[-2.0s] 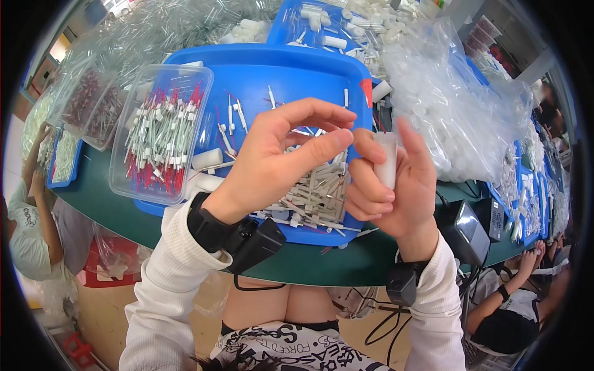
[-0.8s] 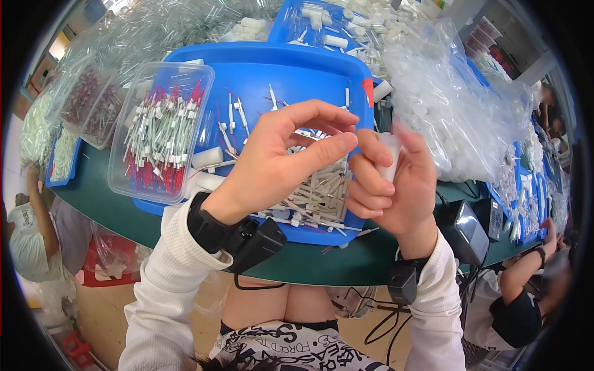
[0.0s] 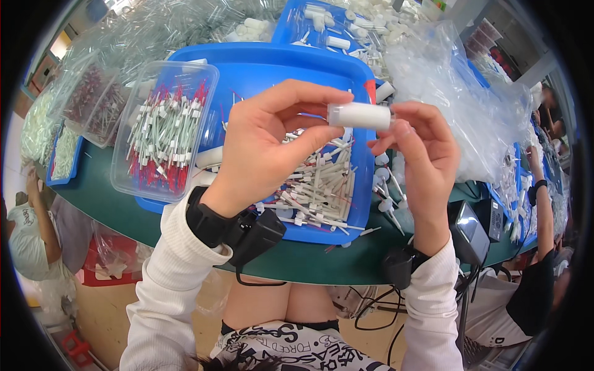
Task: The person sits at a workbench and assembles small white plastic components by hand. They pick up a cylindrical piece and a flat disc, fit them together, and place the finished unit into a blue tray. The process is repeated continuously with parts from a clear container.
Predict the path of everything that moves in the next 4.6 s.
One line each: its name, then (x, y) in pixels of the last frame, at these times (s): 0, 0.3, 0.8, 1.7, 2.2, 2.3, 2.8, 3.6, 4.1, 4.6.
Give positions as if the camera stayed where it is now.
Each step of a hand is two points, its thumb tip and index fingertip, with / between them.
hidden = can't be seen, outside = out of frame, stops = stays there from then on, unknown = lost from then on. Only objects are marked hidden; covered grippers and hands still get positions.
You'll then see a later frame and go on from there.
white cylinder in clear sleeve: (360, 116) (364, 124) (87, 212) hidden hidden hidden hidden hidden hidden hidden
white cylinder: hidden hidden (191, 235) (191, 235) (179, 198) (177, 190) (169, 154) (213, 53) (185, 62) (128, 78)
left hand: (333, 134)/(341, 97) (331, 135)/(347, 106) (89, 259)/(74, 210) (217, 276)/(220, 265) (221, 187)/(225, 177) (217, 181)/(222, 175) (177, 139)/(176, 121) (195, 31)/(254, 32) (166, 54)/(200, 50) (98, 84)/(156, 32)
right hand: (396, 128)/(393, 112) (391, 131)/(392, 117) (433, 104)/(414, 97) (385, 121)/(377, 125) (378, 126)/(373, 128) (372, 130)/(367, 130) (371, 131)/(368, 134) (318, 204)/(320, 190) (358, 142)/(355, 134) (333, 192)/(320, 177)

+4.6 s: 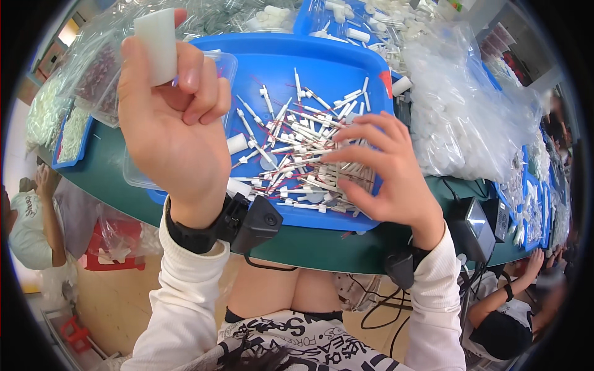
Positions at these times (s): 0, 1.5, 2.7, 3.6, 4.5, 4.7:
white cylinder: (156, 46) (291, 174) stops
clear bag of discs: (464, 109) (464, 109) (464, 109) (444, 105) (450, 106) (449, 102)
thin white wired stick: hidden (350, 127) (305, 75) (269, 89) (293, 82) (261, 72)
left hand: (123, 50)/(187, 5) (344, 130)/(350, 123) (314, 79)/(306, 80) (263, 42)/(278, 52) (296, 53)/(312, 55) (264, 48)/(279, 45)
right hand: (350, 179)/(339, 162) (372, 143)/(367, 129) (526, 203)/(529, 191) (472, 97)/(471, 92) (484, 75)/(488, 72) (462, 32)/(462, 27)

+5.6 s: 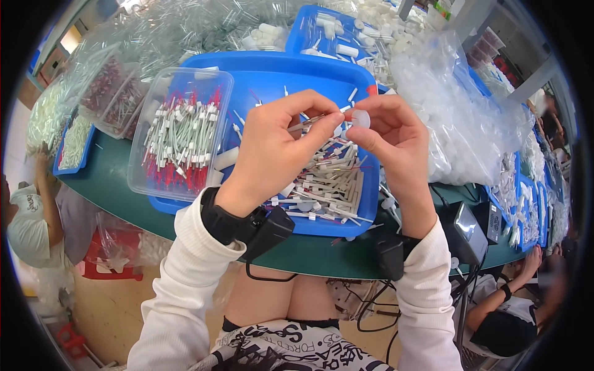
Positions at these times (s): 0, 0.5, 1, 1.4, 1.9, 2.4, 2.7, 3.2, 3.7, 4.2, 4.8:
clear bag of discs: (450, 113) (450, 113) (450, 113) (450, 113) (435, 114) (434, 113) (435, 112) (440, 113) (455, 118) stops
thin white wired stick: (316, 121) (332, 131) (338, 124) (337, 128) (309, 92) (317, 112) (288, 108) (289, 101) (289, 101) hidden hidden
translucent round disc: (360, 120) (356, 127) (353, 125) (349, 128) (318, 82) (318, 77) (290, 91) hidden hidden hidden hidden
handful of translucent discs: hidden hidden hidden hidden hidden hidden hidden hidden (485, 70) (331, 86) (341, 114)
thin white wired stick: hidden hidden hidden hidden hidden hidden hidden hidden hidden (298, 106) (299, 118)
left hand: (334, 120)/(334, 117) (334, 136)/(348, 108) (315, 123)/(335, 115) (308, 135)/(333, 123) (304, 103)/(307, 99) (314, 95)/(331, 102) (279, 108)/(273, 106) (294, 103)/(290, 91) (309, 153)/(307, 144) (302, 84)/(299, 86) (327, 129)/(320, 110)
right hand: (349, 135)/(358, 106) (343, 141)/(355, 118) (353, 136)/(355, 116) (347, 138)/(346, 121) (462, 78)/(467, 76) (461, 107)/(458, 104) (461, 107)/(455, 99) (455, 109)/(449, 94) (476, 65)/(482, 67) (322, 99)/(333, 88) (382, 93)/(368, 126)

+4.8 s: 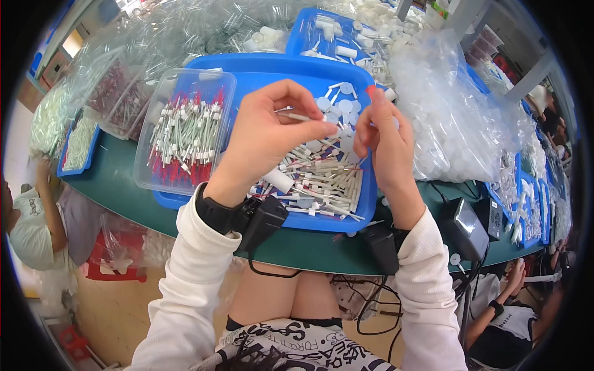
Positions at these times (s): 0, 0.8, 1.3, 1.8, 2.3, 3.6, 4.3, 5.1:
thin white wired stick: (299, 117) (300, 107) (339, 127) (308, 109) (329, 111) (341, 111) (326, 117) (331, 120)
left hand: (326, 127)/(320, 110) (321, 115)/(318, 101) (332, 136)/(339, 121) (319, 106)/(327, 107) (319, 111)/(323, 116) (318, 117)/(340, 101) (310, 121)/(318, 114) (307, 129)/(325, 119)
right hand: (379, 91)/(366, 124) (366, 119)/(360, 143) (362, 116)/(350, 143) (363, 111)/(352, 118) (344, 127)/(344, 107) (348, 129)/(351, 102) (338, 127)/(337, 109) (337, 131)/(336, 111)

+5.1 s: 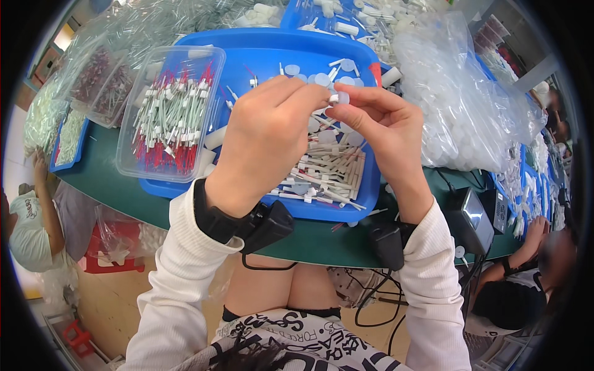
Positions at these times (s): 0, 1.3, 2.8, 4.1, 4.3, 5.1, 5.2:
thin white wired stick: (330, 98) (242, 94) stops
translucent round disc: (343, 98) (259, 83) stops
thin white wired stick: hidden (286, 124) (325, 106) (315, 109) (315, 109) (328, 105) (329, 107)
translucent round disc: hidden (333, 111) (345, 103) (344, 108) (341, 109) stops
left hand: (303, 108)/(323, 97) (273, 129)/(274, 111) (314, 107)/(325, 102) (319, 110)/(328, 108) (317, 111)/(324, 106) (308, 106)/(323, 98) (305, 110)/(322, 100)
right hand: (337, 110)/(336, 88) (338, 118)/(340, 104) (336, 119)/(341, 92) (337, 123)/(337, 94) (334, 123)/(335, 96) (341, 118)/(338, 93) (341, 120)/(337, 96)

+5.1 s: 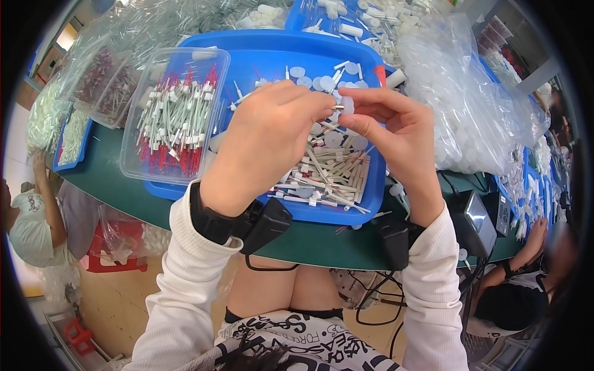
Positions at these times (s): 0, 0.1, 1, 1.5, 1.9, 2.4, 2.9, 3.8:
thin white wired stick: (334, 108) (335, 110) (337, 115) (337, 121) (337, 98) (281, 80) (239, 92) (239, 92)
translucent round disc: (347, 106) (346, 108) (346, 114) (347, 114) (348, 108) (283, 68) (248, 75) (248, 75)
thin white wired stick: hidden hidden hidden hidden hidden hidden (315, 164) (330, 112)
translucent round disc: hidden hidden hidden hidden hidden hidden (352, 121) (374, 90)
left hand: (314, 109)/(328, 101) (311, 112)/(328, 103) (308, 124)/(331, 109) (315, 130)/(328, 118) (316, 111)/(334, 102) (280, 83)/(273, 72) (306, 165)/(315, 157) (330, 103)/(349, 121)
right hand: (347, 121)/(344, 96) (346, 122)/(343, 99) (343, 125)/(340, 105) (344, 128)/(344, 104) (347, 124)/(345, 95) (347, 121)/(350, 101) (353, 131)/(353, 118) (379, 95)/(370, 76)

